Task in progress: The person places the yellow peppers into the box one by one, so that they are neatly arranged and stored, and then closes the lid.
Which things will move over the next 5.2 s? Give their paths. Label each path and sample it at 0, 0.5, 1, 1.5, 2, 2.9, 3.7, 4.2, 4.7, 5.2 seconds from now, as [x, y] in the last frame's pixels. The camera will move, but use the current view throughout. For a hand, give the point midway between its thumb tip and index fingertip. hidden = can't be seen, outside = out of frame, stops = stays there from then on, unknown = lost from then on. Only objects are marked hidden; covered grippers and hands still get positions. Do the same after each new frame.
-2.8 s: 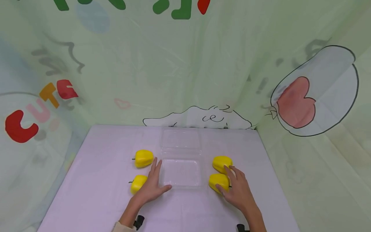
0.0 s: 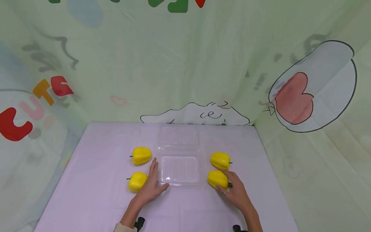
yellow bell pepper: [218, 179] [219, 177] [220, 173] [215, 170] [206, 168] [194, 170] [192, 172] stops
right hand: [227, 177] [228, 175] [230, 172] [224, 168] [215, 167] [204, 169] [201, 171] stops

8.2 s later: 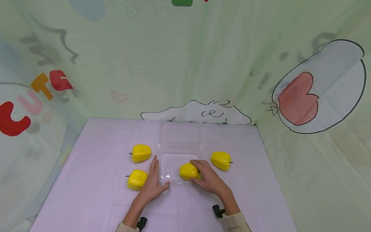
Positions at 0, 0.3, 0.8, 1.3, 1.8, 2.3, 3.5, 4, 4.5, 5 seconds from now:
yellow bell pepper: [221, 160] [221, 160] [221, 160] [221, 160] [220, 160] [220, 160] [220, 160] [220, 161] [220, 156] [215, 155]
right hand: [199, 170] [201, 167] [214, 160] [231, 156] [232, 158] [232, 158] [232, 158] [232, 158] [231, 155] [226, 153]

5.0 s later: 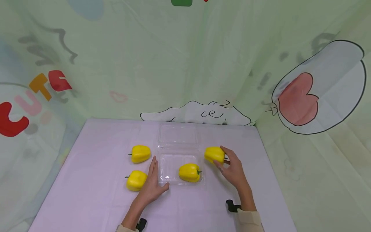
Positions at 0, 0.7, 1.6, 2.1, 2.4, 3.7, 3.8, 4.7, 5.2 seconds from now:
yellow bell pepper: [214, 155] [202, 153] [193, 153] [192, 153] [192, 153] stops
right hand: [225, 154] [214, 152] [203, 152] [202, 152] [202, 152] stops

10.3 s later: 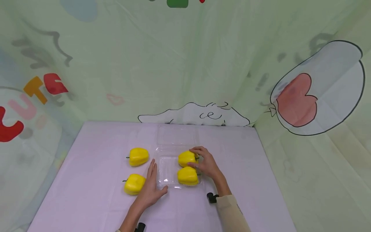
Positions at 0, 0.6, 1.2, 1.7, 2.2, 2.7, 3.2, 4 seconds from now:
right hand: [197, 157] [198, 156] [204, 162] [202, 172] [202, 173] [200, 176] stops

